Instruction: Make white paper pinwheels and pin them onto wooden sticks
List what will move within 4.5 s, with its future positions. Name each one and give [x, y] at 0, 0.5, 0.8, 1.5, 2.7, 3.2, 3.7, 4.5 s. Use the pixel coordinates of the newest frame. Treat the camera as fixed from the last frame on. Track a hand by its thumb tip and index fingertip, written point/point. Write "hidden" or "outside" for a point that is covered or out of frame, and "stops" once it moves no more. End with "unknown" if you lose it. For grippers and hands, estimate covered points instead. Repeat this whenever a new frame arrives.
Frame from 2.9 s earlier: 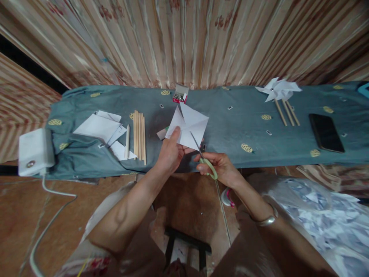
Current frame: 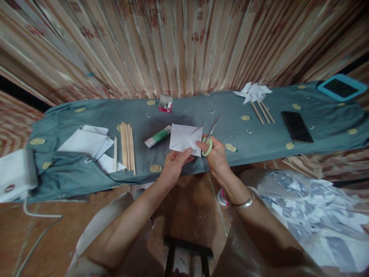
white paper square with diagonal cuts: [186, 139] [183, 138] [169, 131] [174, 132] [173, 132] [174, 132] [177, 133] [177, 135]
green-handled scissors: [209, 137] [202, 142] [193, 155] [185, 164] stops
left hand: [193, 149]/[191, 149] [184, 143]/[182, 143] [171, 136]/[169, 134] [174, 138]/[172, 139] [174, 139]/[172, 138] [175, 139]/[173, 138] [177, 140]/[174, 140] [178, 142]/[175, 141]
right hand: [195, 142]/[200, 138] [188, 149]/[193, 142] [188, 159]/[185, 157] [178, 174]/[178, 172] [178, 174]/[179, 171] [178, 174]/[180, 170] stops

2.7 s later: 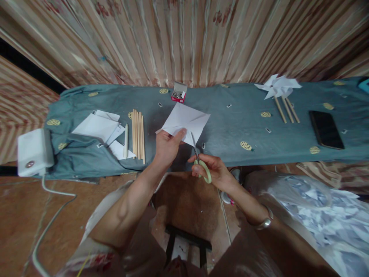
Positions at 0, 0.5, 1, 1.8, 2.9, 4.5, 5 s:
white paper square with diagonal cuts: [185, 123] [186, 123] [189, 125] [190, 126] [179, 121] [198, 139] [198, 139]
green-handled scissors: [198, 158] [198, 157] [199, 156] [200, 156] [203, 159] [231, 131] [232, 134]
left hand: [188, 130]/[185, 129] [189, 130]/[186, 129] [191, 132]/[187, 131] [192, 133]/[188, 133] [182, 125]/[178, 123] unknown
right hand: [190, 167]/[190, 164] [190, 167]/[191, 163] [190, 165]/[192, 162] [190, 164]/[192, 162] [197, 172]/[200, 167] [233, 134]/[235, 134] [214, 129]/[214, 124]

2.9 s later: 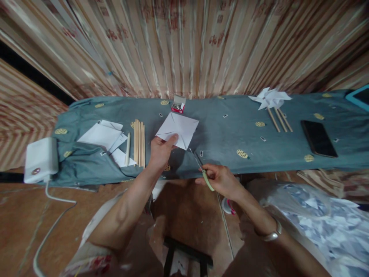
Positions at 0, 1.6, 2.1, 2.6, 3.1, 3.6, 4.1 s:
white paper square with diagonal cuts: [178, 130] [197, 147] stops
green-handled scissors: [201, 167] [229, 139] stops
right hand: [196, 179]/[199, 174] [230, 142]/[232, 142] [211, 138]/[212, 133] [205, 137]/[203, 132] [198, 143]/[192, 138] [198, 141]/[192, 133] [199, 143]/[196, 137]

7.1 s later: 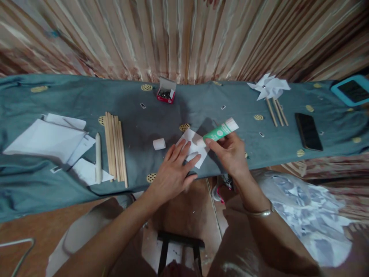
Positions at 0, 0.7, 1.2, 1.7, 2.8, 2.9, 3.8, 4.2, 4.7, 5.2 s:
green and white glue stick: [218, 133] [208, 132] [205, 131] [200, 135] [209, 138] [209, 137] [205, 133] [204, 134] [204, 137] [206, 138]
right hand: [206, 139]/[214, 137] [195, 144]/[203, 140] [191, 144]/[200, 139] [189, 147]/[197, 143] [196, 149]/[202, 145] [196, 149]/[202, 145] [193, 146]/[198, 139] [192, 147]/[198, 142] [191, 150]/[197, 143] [194, 151]/[199, 146]

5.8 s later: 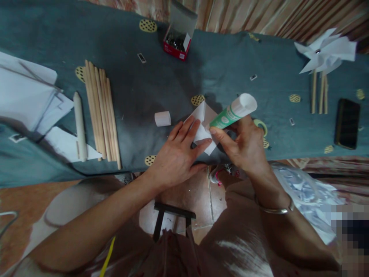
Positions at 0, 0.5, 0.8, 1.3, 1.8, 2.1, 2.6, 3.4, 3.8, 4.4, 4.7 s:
green and white glue stick: [233, 112] [230, 109] [227, 109] [224, 112] [234, 114] [272, 107] [253, 115] [218, 123] [215, 126] [190, 116] [166, 105]
white glue stick cap: [163, 119] [163, 119] [163, 119] [163, 119] [163, 119] [163, 119] [162, 122] [185, 134] [186, 135] [164, 129] [143, 117]
left hand: [205, 166]/[211, 141] [205, 165]/[211, 141] [205, 165]/[211, 141] [204, 165]/[211, 141] [205, 166]/[210, 141] [207, 166]/[212, 138] [166, 128]/[167, 113] [188, 140]/[186, 124] [191, 143]/[189, 125] [176, 131]/[173, 119] [155, 117]/[152, 109]
right hand: [211, 129]/[218, 123] [209, 125]/[218, 120] [208, 126]/[214, 119] [206, 128]/[213, 122] [215, 129]/[224, 124] [255, 110]/[255, 114] [253, 116]/[246, 118] [219, 128]/[215, 127] [212, 132]/[209, 131] [209, 130]/[205, 125] [225, 136]/[214, 128]

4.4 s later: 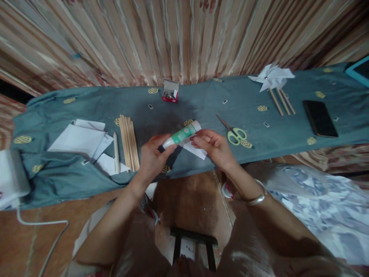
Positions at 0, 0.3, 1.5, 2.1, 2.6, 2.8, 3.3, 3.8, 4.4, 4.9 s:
white paper square with diagonal cuts: [194, 143] [194, 143] [201, 145] [201, 148] stops
green and white glue stick: [184, 134] [169, 130] stops
white glue stick cap: [168, 143] [154, 139] stops
left hand: [176, 144]/[173, 138] [162, 139]/[160, 134] [199, 156]/[201, 154] [201, 165]/[205, 161] stops
right hand: [194, 139]/[194, 137] [210, 143]/[203, 139] [215, 157]/[204, 151] [207, 158]/[206, 160] [206, 158]/[206, 158] [206, 158]/[206, 158] [206, 158]/[206, 159] [207, 157]/[204, 154] [208, 158]/[201, 154] [210, 159]/[197, 154]

